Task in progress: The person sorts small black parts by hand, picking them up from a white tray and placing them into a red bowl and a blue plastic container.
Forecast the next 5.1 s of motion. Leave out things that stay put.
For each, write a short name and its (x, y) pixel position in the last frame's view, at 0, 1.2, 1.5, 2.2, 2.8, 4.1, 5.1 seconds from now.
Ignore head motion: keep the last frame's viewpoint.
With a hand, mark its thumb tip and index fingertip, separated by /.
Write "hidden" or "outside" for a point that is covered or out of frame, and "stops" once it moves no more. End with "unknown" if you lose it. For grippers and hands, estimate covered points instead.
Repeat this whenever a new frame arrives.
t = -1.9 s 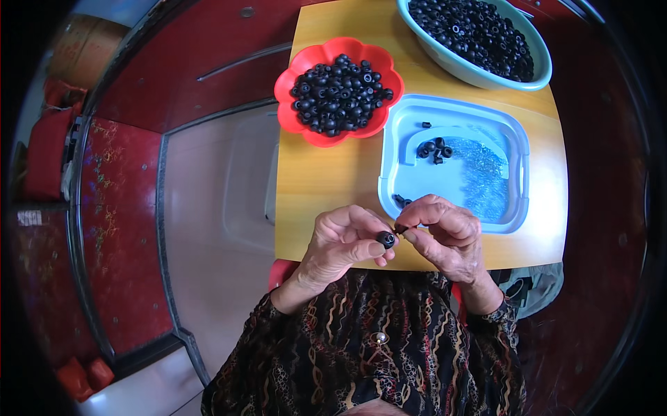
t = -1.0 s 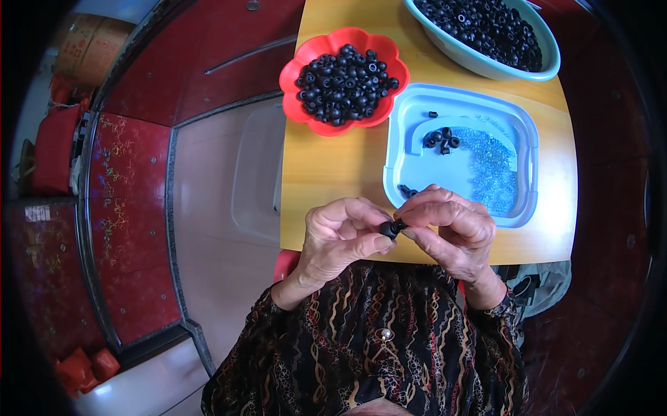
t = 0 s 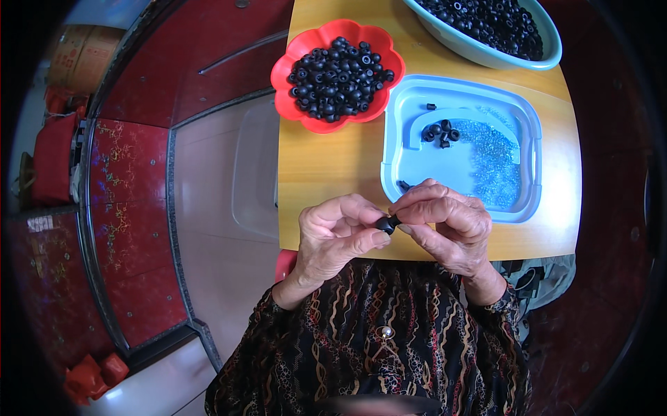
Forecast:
round black plastic cap: (385, 225) (386, 221) (389, 224) (386, 213) (387, 205) (396, 208) (398, 209)
small black plastic plug: (395, 219) (396, 216) (398, 217) (394, 210) (394, 202) hidden hidden
left hand: (384, 237)/(380, 217) (386, 232)/(382, 216) (389, 232)/(386, 216) (385, 217)/(383, 207) (383, 208)/(381, 199) (394, 202)/(404, 190) (394, 205)/(398, 198)
right hand: (408, 220)/(411, 214) (406, 223)/(411, 216) (408, 224)/(413, 218) (402, 214)/(408, 212) (396, 217)/(405, 203) (394, 212)/(411, 201) (396, 216)/(410, 191)

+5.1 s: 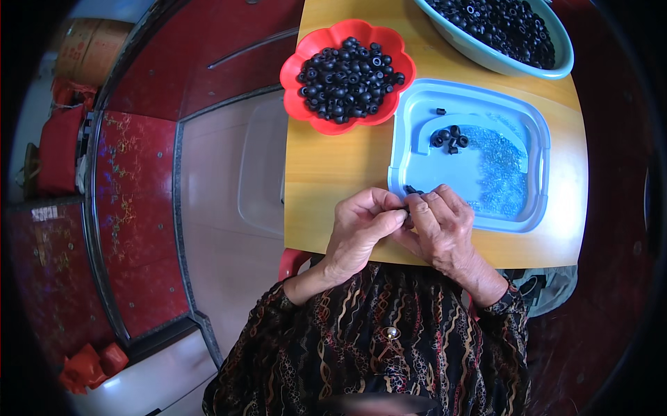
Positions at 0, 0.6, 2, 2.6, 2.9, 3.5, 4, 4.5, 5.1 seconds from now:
round black plastic cap: hidden hidden hidden hidden hidden (392, 228) (384, 215) (392, 216) (394, 224)
left hand: (400, 210)/(404, 202) (400, 226)/(402, 218) (403, 227)/(406, 220) (328, 83)/(322, 77) (367, 146)/(363, 128) (386, 227)/(398, 214) (377, 215)/(384, 202) (390, 223)/(388, 203) (394, 228)/(392, 200)
right hand: (402, 220)/(417, 196) (404, 227)/(419, 209) (409, 234)/(424, 221) (450, 152)/(448, 142) (446, 146)/(449, 138) (459, 195)/(460, 182) (464, 153)/(467, 152) (433, 219)/(429, 208) (421, 227)/(410, 217)

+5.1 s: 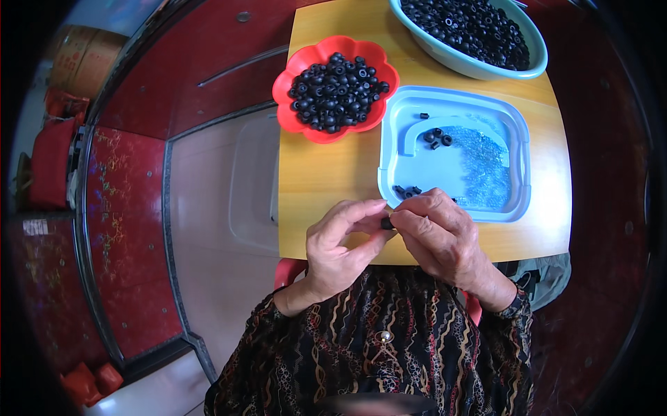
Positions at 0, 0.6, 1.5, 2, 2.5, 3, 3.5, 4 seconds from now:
round black plastic cap: (387, 223) (391, 229) (378, 250) (378, 238) (380, 235) (388, 229) stops
small black plastic plug: hidden hidden hidden hidden hidden (412, 212) (402, 219) (397, 221)
left hand: (387, 228)/(384, 199) (387, 235)/(385, 204) (376, 255)/(376, 241) (373, 242)/(374, 228) (375, 238)/(377, 226) (382, 235)/(382, 219) (388, 240)/(383, 219) (390, 241)/(386, 221)
right hand: (413, 225)/(402, 214) (402, 239)/(399, 219) (461, 199)/(457, 190) (454, 179)/(446, 167) (443, 195)/(445, 187) (421, 218)/(419, 204) (408, 225)/(410, 209) (406, 226)/(407, 211)

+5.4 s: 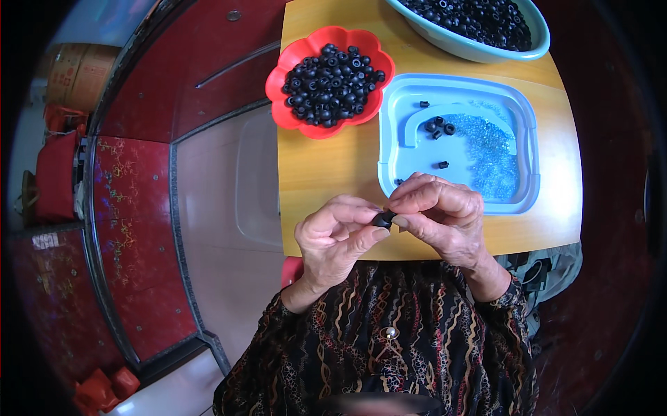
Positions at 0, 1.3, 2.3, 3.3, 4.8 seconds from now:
round black plastic cap: (381, 219) (383, 215) (385, 219) (388, 217) (395, 208)
left hand: (383, 232)/(376, 213) (384, 227)/(376, 208) (389, 230)/(380, 213) (391, 225)/(384, 212) (385, 207)/(390, 197)

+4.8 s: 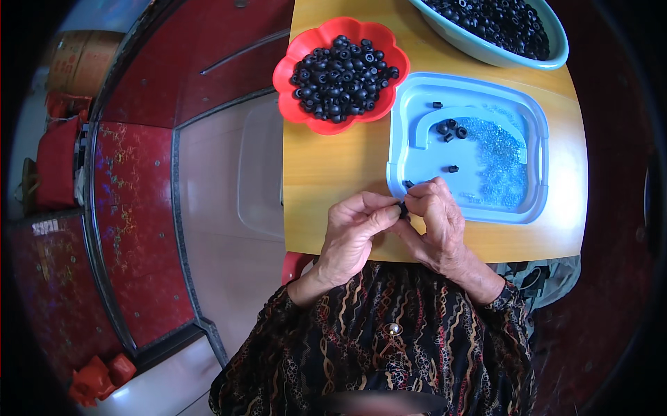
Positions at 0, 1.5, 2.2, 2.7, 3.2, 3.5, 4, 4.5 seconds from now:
small black plastic plug: (405, 207) hidden (404, 194) (409, 201) hidden hidden hidden hidden
left hand: (391, 208)/(397, 198) (399, 195)/(404, 187) (395, 192)/(401, 187) (394, 203)/(400, 198) (400, 217)/(402, 208) (399, 220)/(401, 211) stops
right hand: (401, 215)/(412, 202) (399, 207)/(412, 195) (400, 207)/(409, 187) (407, 213)/(418, 189) (405, 223)/(419, 196) (408, 225)/(421, 204) (409, 228)/(422, 213) (410, 222)/(423, 212)

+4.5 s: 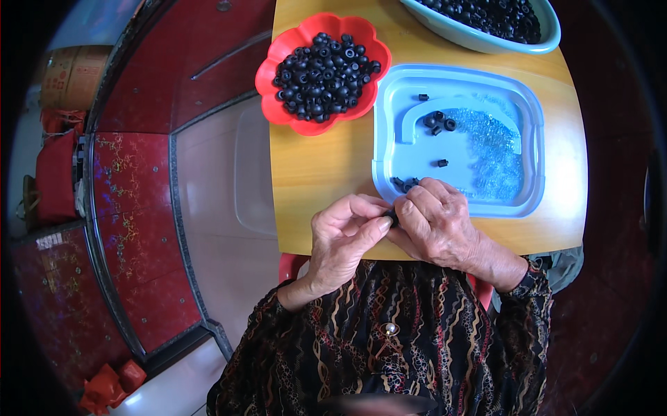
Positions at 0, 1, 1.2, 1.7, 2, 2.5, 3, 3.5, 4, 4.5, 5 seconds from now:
left hand: (386, 221)/(388, 213) (383, 219)/(385, 211) (386, 219)/(388, 213) (385, 217)/(387, 211) (386, 215)/(388, 209) (387, 210)/(392, 207) (376, 215)/(387, 217) (391, 229)/(394, 221) (296, 96)/(296, 91) (326, 140)/(326, 127) (387, 238)/(392, 227)
right hand: (399, 220)/(412, 210) (392, 223)/(412, 212) (397, 225)/(413, 213) (398, 220)/(411, 211) (401, 222)/(411, 213) (398, 220)/(419, 205) (393, 230)/(413, 215) (396, 236)/(413, 221) (460, 143)/(457, 131) (440, 137)/(441, 129) (396, 249)/(394, 229)

